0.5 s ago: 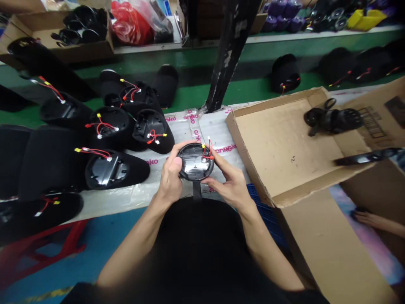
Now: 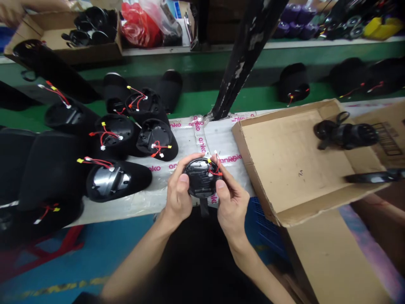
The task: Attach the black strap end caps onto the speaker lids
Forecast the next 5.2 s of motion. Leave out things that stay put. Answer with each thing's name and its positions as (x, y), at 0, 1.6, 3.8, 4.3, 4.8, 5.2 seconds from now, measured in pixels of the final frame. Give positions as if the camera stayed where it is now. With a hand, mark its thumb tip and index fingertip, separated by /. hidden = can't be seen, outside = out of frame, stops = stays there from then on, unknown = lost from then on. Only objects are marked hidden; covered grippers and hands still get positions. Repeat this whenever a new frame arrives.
black cylindrical speaker with wires: (202, 181) hidden (147, 54) stops
black cylindrical speaker with wires: (116, 91) (99, 98) (241, 134) (200, 159) (199, 162) (204, 166)
black end cap with strap: (202, 176) hidden (136, 18) stops
left hand: (184, 173)/(198, 156) (110, 90)/(89, 95) unknown

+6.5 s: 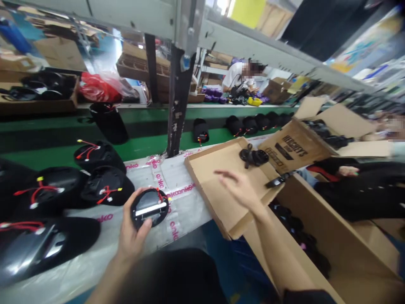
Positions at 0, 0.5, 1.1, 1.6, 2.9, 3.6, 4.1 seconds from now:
black end cap with strap: (260, 158) (258, 159) (251, 178) (226, 189) (176, 194) (170, 204) (178, 194)
left hand: (150, 215)/(139, 190) (167, 205)/(154, 193) (162, 202)/(163, 195) (167, 197)/(165, 199) (165, 197)/(166, 196) (159, 204)/(162, 205) (165, 202)/(162, 205)
right hand: (221, 176)/(216, 169) (252, 161)/(259, 158) (251, 180)/(251, 181) (225, 191)/(226, 180) (183, 203)/(173, 178) (166, 221)/(168, 182) (184, 205)/(172, 180)

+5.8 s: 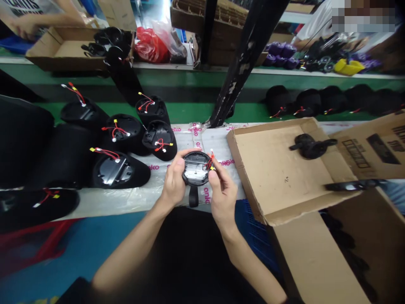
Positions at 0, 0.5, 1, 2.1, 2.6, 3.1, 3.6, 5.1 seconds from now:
black cylindrical speaker with wires: (196, 171) (195, 177) (192, 169) (157, 77) (151, 73) stops
black cylindrical speaker with wires: (159, 140) (159, 140) (159, 140) (165, 154) (160, 173) (176, 174) (181, 174) (185, 171)
black end cap with strap: (196, 167) (195, 176) (190, 165) (153, 59) (147, 54) stops
black end cap with strap: (312, 150) (312, 150) (312, 150) (312, 150) (314, 151) (317, 152) (209, 181) (215, 166)
left hand: (182, 157)/(198, 151) (179, 165)/(188, 155) (178, 166)/(182, 164) (157, 164)/(178, 145) (171, 181)/(149, 151) (187, 189)/(163, 152) (194, 186)/(175, 155) (195, 158)/(193, 158)
right hand: (209, 171)/(209, 156) (211, 174)/(210, 159) (210, 177)/(210, 160) (152, 75)/(157, 71) unknown

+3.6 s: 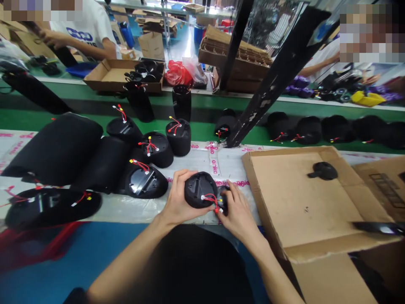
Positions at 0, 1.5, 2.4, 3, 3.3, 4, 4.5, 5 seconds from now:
black end cap with strap: (223, 200) (234, 186) (232, 185) (233, 181) (232, 183) (222, 176) (206, 170) (210, 184)
left hand: (211, 204)/(197, 172) (217, 177)/(216, 177) (217, 177)/(220, 177) (220, 180)/(222, 182) (217, 179)/(219, 180) (202, 192)/(199, 169) (202, 204)/(194, 174) (196, 209)/(192, 169)
right hand: (219, 205)/(220, 197) (254, 179)/(233, 165) (227, 205)/(235, 164) (233, 193)/(233, 162) (232, 200)/(232, 165) (227, 191)/(222, 155) (224, 188)/(220, 173) (216, 205)/(214, 166)

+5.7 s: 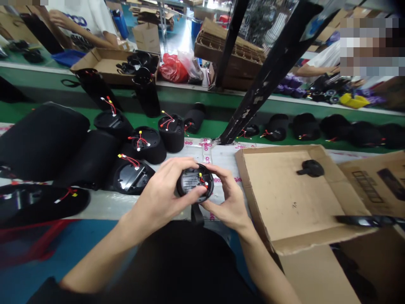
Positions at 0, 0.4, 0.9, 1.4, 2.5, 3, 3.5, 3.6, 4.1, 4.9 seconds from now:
black end cap with strap: (197, 182) (205, 182) (205, 187) (210, 178) (197, 185) (203, 181) (200, 185) (198, 186) (192, 189) (190, 184)
left hand: (201, 186)/(198, 168) (202, 179)/(205, 173) (198, 177)/(200, 178) (186, 161)/(189, 166) (181, 179)/(194, 167) (180, 178)/(192, 168) (184, 175)/(200, 168) (184, 176)/(200, 169) (180, 187)/(190, 163) (181, 175)/(195, 168)
right hand: (198, 196)/(206, 165) (200, 194)/(206, 163) (200, 196)/(203, 167) (207, 193)/(211, 166) (196, 202)/(207, 177) (208, 193)/(213, 176) (209, 189)/(210, 173) (208, 190)/(207, 173) (207, 187)/(206, 171) (206, 186)/(205, 174)

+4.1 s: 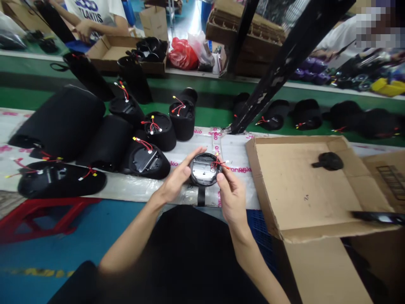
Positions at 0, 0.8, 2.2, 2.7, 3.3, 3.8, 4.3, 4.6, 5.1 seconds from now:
black cylindrical speaker with wires: (204, 171) (203, 170) (210, 152) (194, 70) (181, 76) stops
black cylindrical speaker with wires: (189, 97) (189, 97) (170, 94) (148, 43) (186, 185) (213, 180) (214, 181) (214, 183) (211, 197)
black end cap with strap: (205, 169) (202, 164) (212, 146) (195, 58) (180, 60) stops
left hand: (191, 169)/(201, 148) (193, 159)/(206, 154) (184, 93)/(177, 89) (154, 64)/(147, 13) (181, 207)/(187, 139) (211, 197)/(204, 161) (213, 189)/(207, 163) (214, 167)/(206, 168) (208, 183)/(199, 186)
right hand: (218, 172)/(217, 157) (217, 171)/(215, 161) (202, 166)/(215, 147) (186, 89)/(198, 79) (221, 150)/(206, 127) (224, 194)/(225, 167) (218, 187)/(225, 170) (218, 192)/(226, 172) (217, 207)/(223, 183)

